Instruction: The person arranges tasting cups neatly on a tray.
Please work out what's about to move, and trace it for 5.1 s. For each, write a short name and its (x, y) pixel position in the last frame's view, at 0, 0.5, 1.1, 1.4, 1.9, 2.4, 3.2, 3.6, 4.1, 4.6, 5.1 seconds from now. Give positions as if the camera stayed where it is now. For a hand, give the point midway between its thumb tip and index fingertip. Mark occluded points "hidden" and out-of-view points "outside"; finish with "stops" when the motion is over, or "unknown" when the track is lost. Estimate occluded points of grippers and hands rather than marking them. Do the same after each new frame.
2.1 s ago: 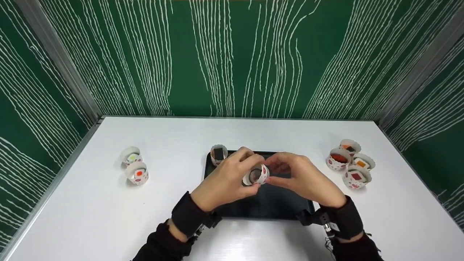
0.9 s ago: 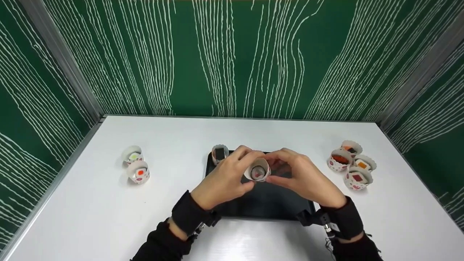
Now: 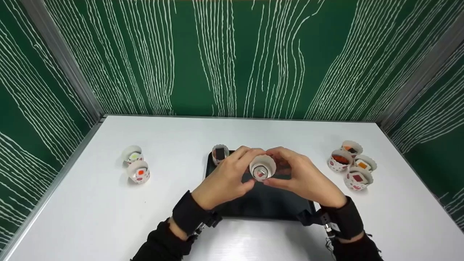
patterned paper cup with pink-centered sushi: (262, 168) (265, 169) (268, 168) (269, 168) (269, 168) (270, 166) (261, 160) (257, 155) (249, 154) (244, 155) (241, 155)
left hand: (269, 165) (269, 164) (266, 168) (269, 170) (268, 169) (257, 166) (235, 172) (231, 171) stops
right hand: (271, 168) (271, 169) (270, 168) (269, 168) (271, 169) (274, 166) (266, 157) (261, 154) (253, 151) (249, 153) (247, 152)

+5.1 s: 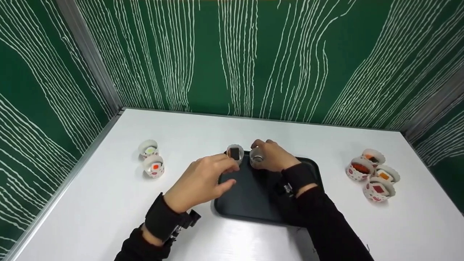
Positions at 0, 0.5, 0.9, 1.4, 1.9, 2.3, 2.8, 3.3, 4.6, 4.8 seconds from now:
left hand: (246, 176) (246, 176) (246, 176) (246, 176) (247, 175) (248, 176) (248, 175) (247, 173) (169, 134) (161, 135)
right hand: (262, 154) (261, 153) (262, 152) (265, 152) (274, 151) (283, 153) (294, 160) (302, 168) (319, 175) (319, 176)

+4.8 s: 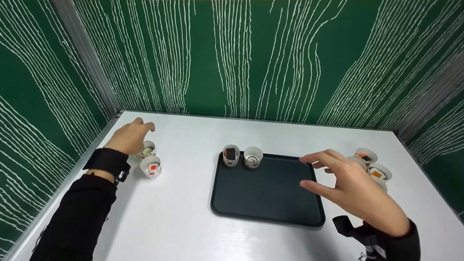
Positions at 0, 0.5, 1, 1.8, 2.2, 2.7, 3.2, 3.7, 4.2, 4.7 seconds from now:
patterned paper cup with green-centered sushi: (147, 149) (147, 149) (147, 149) (147, 149) (146, 149) (146, 148) (142, 148) (146, 141) (167, 141) (194, 148)
left hand: (158, 136) (152, 143) (160, 149) (159, 151) (157, 152) (156, 152) (155, 148) (159, 139) (181, 139) (209, 146)

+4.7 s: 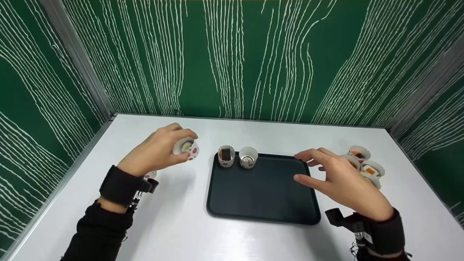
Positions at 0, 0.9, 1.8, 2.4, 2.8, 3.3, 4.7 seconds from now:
patterned paper cup with green-centered sushi: (186, 149) (218, 162) (235, 170) (242, 175) (247, 179) (254, 186) (258, 187)
left hand: (203, 147) (233, 159) (248, 165) (254, 172) (259, 176) (268, 184) (272, 184)
right hand: (304, 167) (302, 167) (294, 170) (286, 174) (282, 176) (278, 180) (273, 184)

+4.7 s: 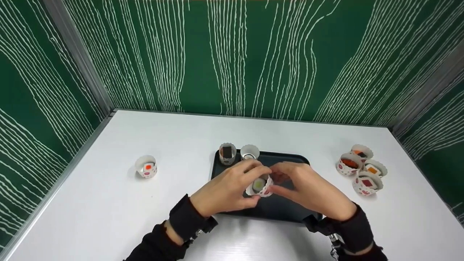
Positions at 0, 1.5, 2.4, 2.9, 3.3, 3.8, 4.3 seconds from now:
patterned paper cup with green-centered sushi: (260, 185) (262, 180) (266, 179) (269, 179) (272, 179) stops

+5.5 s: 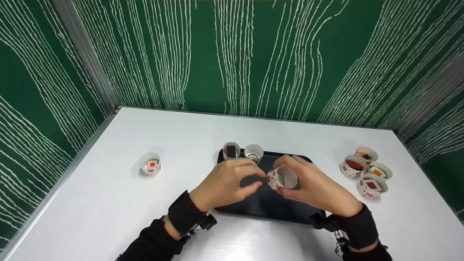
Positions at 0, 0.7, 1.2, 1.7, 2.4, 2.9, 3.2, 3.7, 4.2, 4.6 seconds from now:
patterned paper cup with green-centered sushi: (282, 178) (288, 170) (285, 162) (282, 159) stops
left hand: (271, 179) (251, 183) (243, 186) (240, 185) (240, 185) (240, 185) (239, 184) (239, 184) (237, 182) (234, 177)
right hand: (283, 177) (290, 168) (287, 161) (285, 156) (282, 155) (282, 154) (282, 154) (289, 153) (302, 154) (306, 156)

